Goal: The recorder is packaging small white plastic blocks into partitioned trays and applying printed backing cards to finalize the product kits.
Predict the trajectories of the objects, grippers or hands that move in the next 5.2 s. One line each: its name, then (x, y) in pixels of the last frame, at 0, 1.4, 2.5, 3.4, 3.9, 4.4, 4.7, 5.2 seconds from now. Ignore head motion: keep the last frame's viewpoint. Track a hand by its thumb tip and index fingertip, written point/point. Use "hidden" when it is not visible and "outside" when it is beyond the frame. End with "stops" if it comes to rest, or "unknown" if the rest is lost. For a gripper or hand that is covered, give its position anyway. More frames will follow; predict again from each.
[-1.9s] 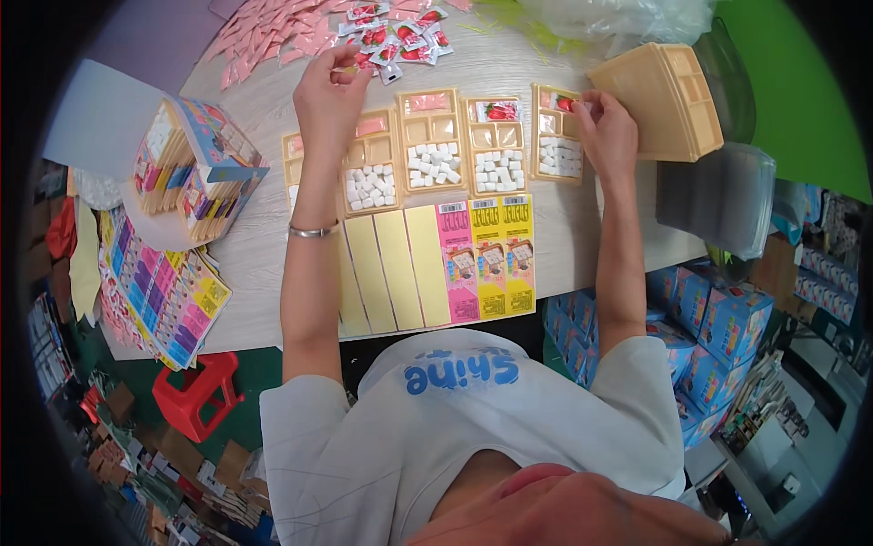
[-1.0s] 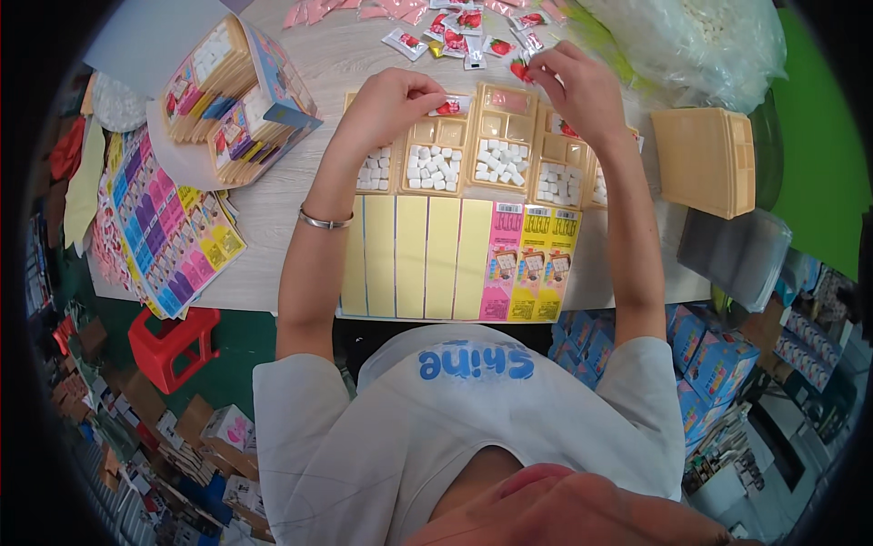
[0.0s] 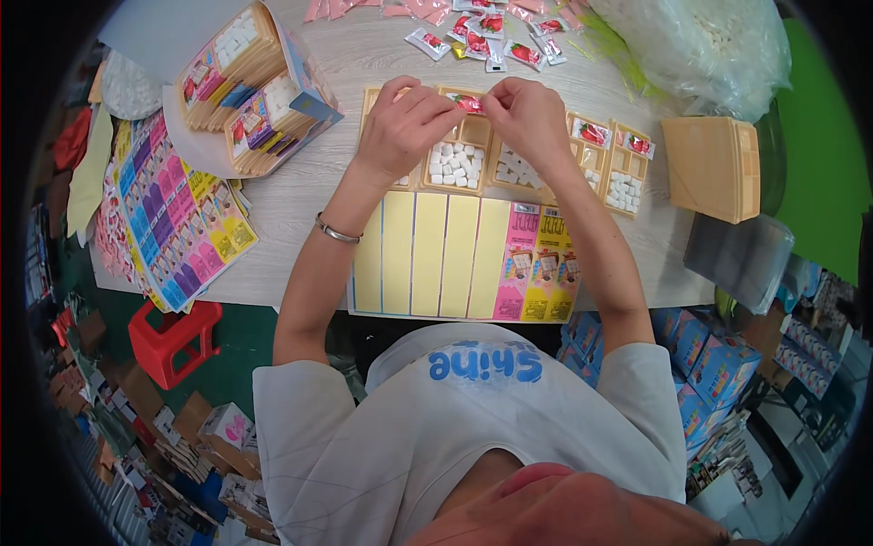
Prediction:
beige partitioned tray with white blocks: (629, 169) (629, 169) (629, 169) (629, 169) (629, 169) (623, 166) (623, 160) (644, 183)
strawberry sachet: (637, 145) (637, 145) (637, 145) (637, 145) (637, 145) (627, 137) (622, 133) (650, 162)
clear plastic lid: hidden hidden hidden (773, 254) (782, 294) (622, 161) (623, 160) (644, 183)
left hand: (443, 122)/(464, 110) (411, 140)/(379, 94) (511, 143)/(487, 84) (631, 220)/(644, 171) (666, 286)/(674, 254) (607, 170)/(606, 129) (644, 204)/(653, 157) (656, 247)/(668, 187)
right hand: (484, 97)/(492, 96) (413, 103)/(406, 91) outside (765, 270)/(759, 269) (771, 332)/(763, 327) (629, 171)/(636, 168) (724, 255)/(738, 246) (766, 268)/(761, 265)

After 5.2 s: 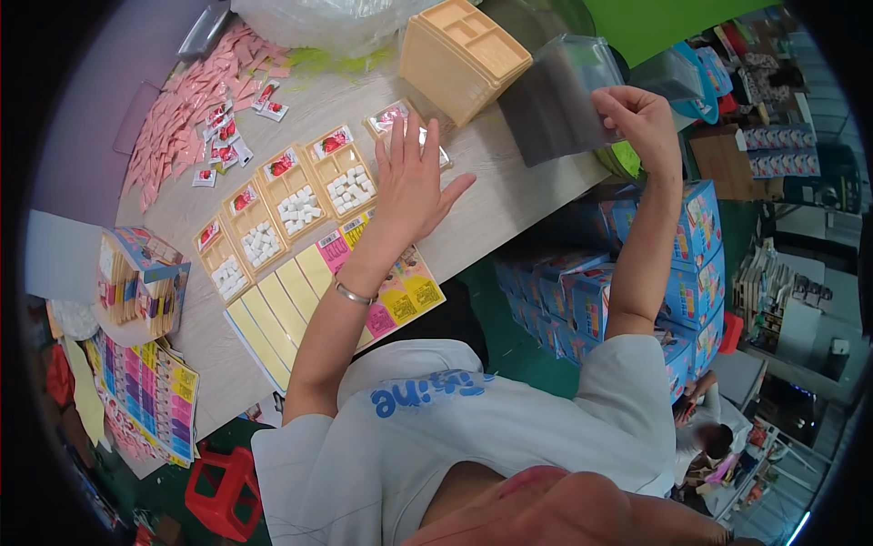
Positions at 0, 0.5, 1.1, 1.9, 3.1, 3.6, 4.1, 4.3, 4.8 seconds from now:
beige partitioned tray with white blocks: (342, 171) (342, 171) (342, 171) (352, 156) (364, 151) stops
clear plastic lid: (589, 71) (583, 70) (340, 168) (352, 156) (364, 151) stops
clear plastic lid: hidden hidden hidden (583, 83) (301, 190) (305, 182) (308, 185) stops
left hand: (467, 176)/(432, 120) (402, 301)/(395, 254) (346, 198)/(329, 175) (403, 167)/(366, 129) (270, 217)/(252, 201) (351, 180)/(305, 153) (335, 194)/(287, 168) (327, 215)/(298, 184) (321, 222)/(327, 207)
right hand: (596, 93)/(594, 95) (593, 89)/(589, 92) (366, 173)/(368, 188) (610, 88)/(612, 75) (312, 184)/(320, 182) (583, 98)/(593, 75) (597, 80)/(592, 77) (592, 77)/(590, 79) (586, 86)/(592, 86)

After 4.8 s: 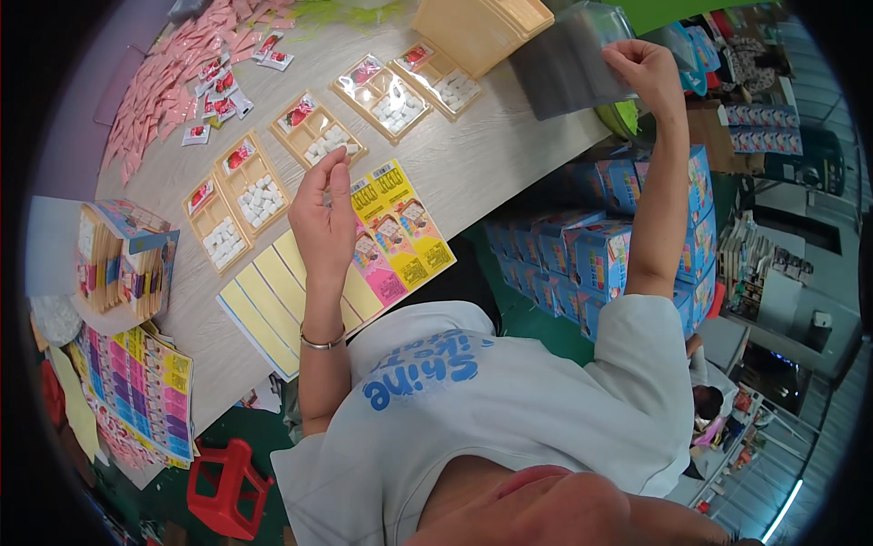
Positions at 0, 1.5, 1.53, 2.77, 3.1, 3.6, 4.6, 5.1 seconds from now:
beige partitioned tray with white blocks: (252, 184) (252, 184) (252, 184) (260, 192) (263, 191) (260, 182) (256, 162) (256, 162)
clear plastic lid: (600, 46) (359, 138) (310, 152) (261, 192) (262, 185) (258, 179) (256, 162) (256, 162)
left hand: (339, 165)/(343, 152) (379, 192)/(356, 144) (354, 190)/(326, 147) (314, 203)/(260, 190) (318, 232)/(268, 221) (274, 214)/(245, 214) (314, 164)/(273, 137) (309, 138)/(259, 115)
right hand: (601, 48)/(605, 50) (424, 133)/(419, 149) (383, 147)/(379, 158) (439, 111)/(433, 92) (295, 201)/(283, 177) (305, 208)/(288, 188) (619, 42)/(634, 29) (611, 33)/(605, 34)

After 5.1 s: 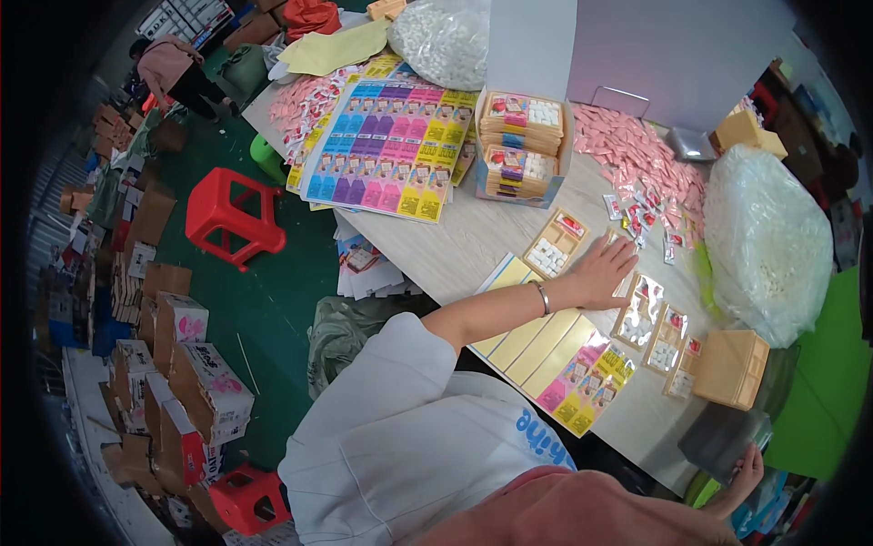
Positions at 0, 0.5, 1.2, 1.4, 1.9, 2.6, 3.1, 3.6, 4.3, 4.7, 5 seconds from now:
beige partitioned tray with white blocks: (557, 244) (557, 244) (557, 244) (557, 244) (557, 244) (557, 244) (557, 244) (554, 244) (576, 241) (562, 250) (562, 250)
clear plastic lid: hidden hidden (756, 442) (768, 455) (644, 449) (600, 378) (578, 337) (562, 244) (583, 246) (565, 248) (565, 248)
left hand: (627, 300)/(634, 255) (620, 329)/(635, 291) (613, 349)/(630, 338) (613, 344)/(628, 335) (606, 397)/(609, 392) (562, 358)/(562, 354) (546, 326)/(556, 313) (536, 233)/(536, 214) (574, 262)/(576, 216) (568, 261)/(581, 229) (581, 275)/(584, 233)
right hand: (754, 445)/(751, 443) (753, 442)/(752, 445) (749, 446)/(739, 451) (762, 450)/(756, 452) (625, 437)/(621, 435) (566, 387)/(566, 377) (560, 356)/(563, 353) (553, 262)/(571, 259) (353, 213)/(376, 204) (543, 344)/(562, 314) (539, 354)/(566, 321)

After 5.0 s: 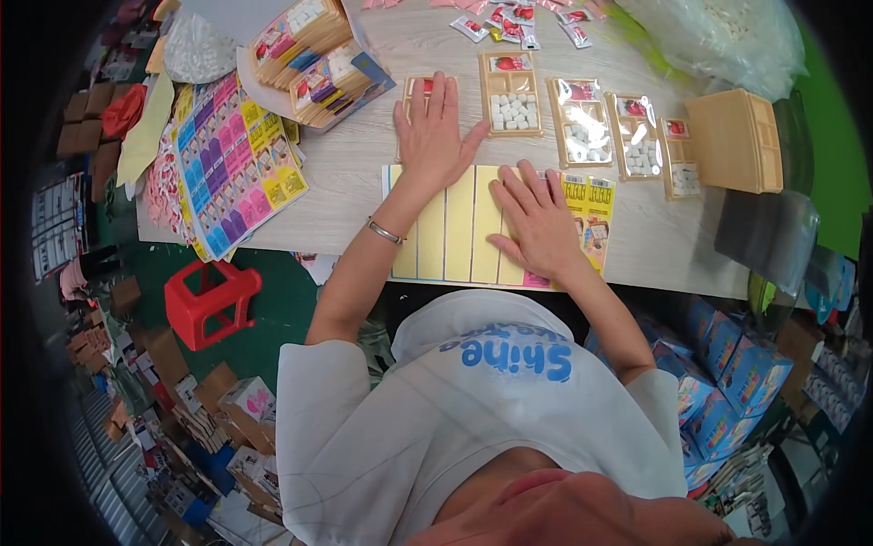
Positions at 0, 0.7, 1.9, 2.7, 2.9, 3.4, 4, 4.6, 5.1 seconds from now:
beige partitioned tray with white blocks: (426, 116) (426, 116) (426, 116) (426, 116) (426, 116) (444, 121) (434, 119) (475, 177) (492, 222)
strawberry sachet: (424, 87) (424, 87) (424, 87) (424, 87) (424, 87) (434, 87) (420, 77) (468, 151) (483, 191)
clear plastic lid: (426, 116) (426, 116) (426, 116) (426, 116) (426, 116) (439, 121) (429, 119) (470, 178) (491, 222)
pink printed label: (545, 226) (545, 226) (537, 245) (438, 124) (440, 108) (447, 109) (439, 112) (481, 185) (495, 230)
left hand: (483, 124)/(454, 79) (472, 110)/(463, 70) (526, 181)/(517, 179) (416, 126)/(412, 125) (421, 108)/(412, 109) (433, 114)/(414, 117) (419, 115)/(408, 102) (460, 186)/(459, 163) (475, 222)/(490, 196)
right hand: (495, 236)/(499, 183) (250, 470)/(227, 409) (544, 196)/(539, 185) (477, 115)/(497, 82) (470, 100)/(496, 72) (469, 98)/(487, 70) (488, 107)/(527, 72) (493, 190)/(499, 178) (508, 206)/(499, 198)

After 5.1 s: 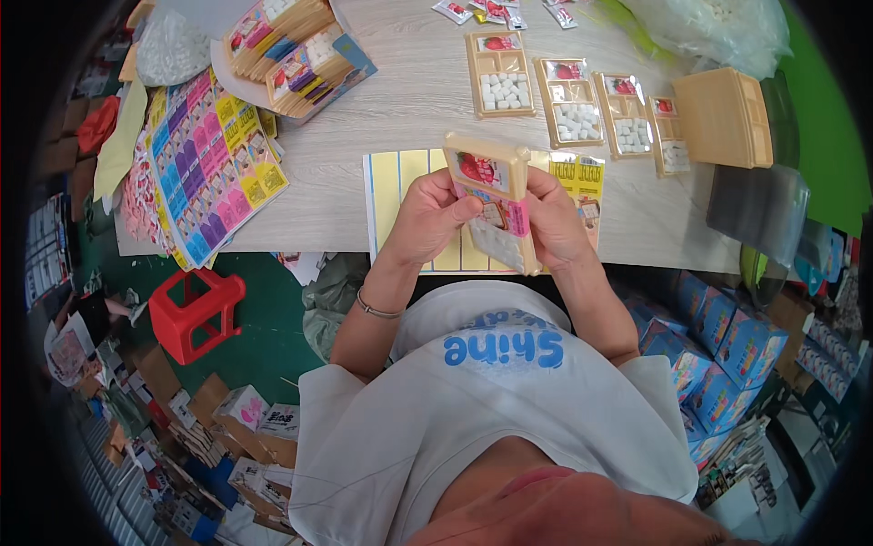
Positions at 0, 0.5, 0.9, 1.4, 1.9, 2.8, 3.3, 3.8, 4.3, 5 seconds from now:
beige partitioned tray with white blocks: (491, 202) (477, 187) (464, 162) (473, 157) (476, 129) (402, 53) stops
strawberry sachet: (482, 169) (477, 163) (460, 131) (472, 121) (475, 87) hidden hidden (401, 20) stops
clear plastic lid: (491, 202) (477, 187) (464, 162) (473, 157) (476, 129) (402, 53) stops
pink printed label: (494, 210) (479, 193) (466, 162) (473, 158) (476, 122) (401, 42) stops
yellow printed label: (565, 184) (565, 184) (565, 184) (565, 184) (565, 184) (565, 184) (543, 223) (636, 338) (526, 93) (486, 90)
yellow label backing sheet: (480, 214) (480, 214) (480, 214) (480, 214) (480, 214) (467, 223) (466, 223) (452, 215) stops
left hand: (472, 204)/(486, 176) (470, 195)/(466, 156) (470, 165)/(471, 145) (468, 171)/(471, 150) (460, 152)/(451, 127) (509, 176)/(502, 166) (521, 167)/(524, 164) (510, 163)/(510, 151) (532, 137)/(512, 66) (474, 96)/(451, 96)
right hand: (505, 185)/(495, 177) (500, 203)/(498, 180) (483, 169)/(480, 154) (490, 162)/(485, 152) (482, 138)/(473, 132) (560, 180)/(556, 167) (553, 180)/(539, 166) (681, 362)/(690, 355) (569, 91)/(584, 60) (514, 91)/(542, 66)

